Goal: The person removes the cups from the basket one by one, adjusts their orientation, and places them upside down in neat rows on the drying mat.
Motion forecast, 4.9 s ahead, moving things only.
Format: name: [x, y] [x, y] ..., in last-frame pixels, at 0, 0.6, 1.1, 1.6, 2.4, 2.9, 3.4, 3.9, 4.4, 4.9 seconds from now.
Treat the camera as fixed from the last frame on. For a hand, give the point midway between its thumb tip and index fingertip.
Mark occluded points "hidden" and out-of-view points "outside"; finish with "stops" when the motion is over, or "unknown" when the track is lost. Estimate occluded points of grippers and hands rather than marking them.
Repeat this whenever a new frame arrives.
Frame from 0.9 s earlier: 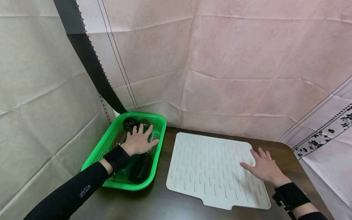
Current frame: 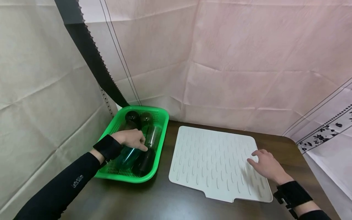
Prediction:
teal translucent cup: [130, 156] [128, 154] [149, 140] [178, 152] [196, 158] [200, 156] [204, 153] [199, 144] [193, 133] [188, 130]
left hand: [141, 149] [133, 145] [141, 135] [164, 154] [185, 159] [188, 157] [180, 153] [157, 142] [156, 142] [154, 144]
right hand: [249, 159] [247, 158] [242, 157] [230, 157] [204, 154] [204, 153] [207, 150] [199, 138] [191, 128] [188, 124]

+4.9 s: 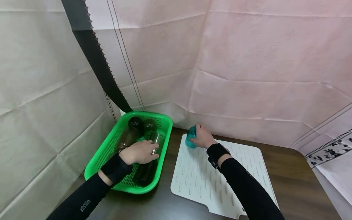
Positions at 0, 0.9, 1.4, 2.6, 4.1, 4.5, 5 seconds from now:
amber translucent cup: [127, 140] [127, 140] [127, 140] [124, 146] [194, 167] [200, 166] [209, 161]
left hand: [157, 153] [152, 142] [138, 134] [131, 135] [181, 160] [187, 160] [179, 154]
right hand: [192, 132] [205, 141] [227, 170] [235, 179] [210, 162] [202, 162] [211, 157]

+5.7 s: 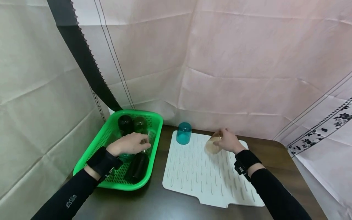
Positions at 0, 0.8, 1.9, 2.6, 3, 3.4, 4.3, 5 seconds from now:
smoky gray cup: [136, 169] [136, 169] [136, 169] [134, 173] [134, 172] [136, 164] [148, 137] [176, 148]
left hand: [148, 146] [147, 149] [145, 155] [146, 160] [146, 161] [143, 151] [148, 132] [169, 141]
right hand: [213, 139] [210, 134] [221, 158] [224, 167] [223, 169] [222, 169] [219, 167] [208, 160]

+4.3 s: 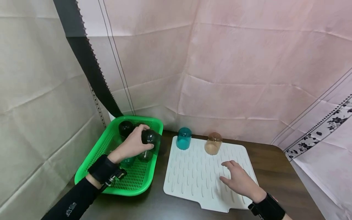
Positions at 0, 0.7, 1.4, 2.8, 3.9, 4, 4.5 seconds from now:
smoky gray cup: [151, 140] [178, 151] [188, 155] [227, 159] [238, 146] stops
left hand: [150, 136] [170, 145] [181, 150] [151, 151] [146, 153] stops
right hand: [219, 171] [208, 163] [190, 158] [226, 160] [239, 147] stops

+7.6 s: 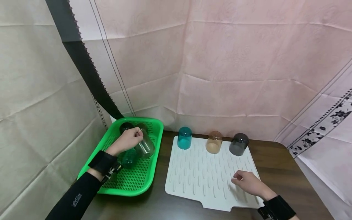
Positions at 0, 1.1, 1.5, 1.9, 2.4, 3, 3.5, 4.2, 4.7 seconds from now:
clear pale pink cup: [144, 143] [191, 158] [196, 158] [197, 155] [196, 159] [186, 160] [182, 156] stops
left hand: [141, 138] [180, 156] [183, 156] [172, 152] [152, 150] [143, 153] [142, 153] [136, 148] [137, 143]
right hand: [231, 180] [200, 158] [199, 155] [200, 153] [196, 155] [185, 153] [180, 150] [178, 148] [194, 154]

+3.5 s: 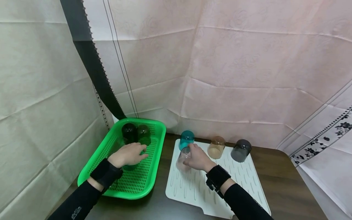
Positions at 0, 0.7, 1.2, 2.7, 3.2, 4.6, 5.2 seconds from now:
teal translucent cup: [133, 159] [133, 159] [133, 159] [131, 161] [129, 163] [164, 157] [190, 162]
left hand: [146, 155] [139, 149] [140, 145] [139, 150] [138, 152] [156, 149] [180, 157]
right hand: [183, 154] [181, 151] [197, 158] [235, 179] [235, 181] [233, 178] [222, 173]

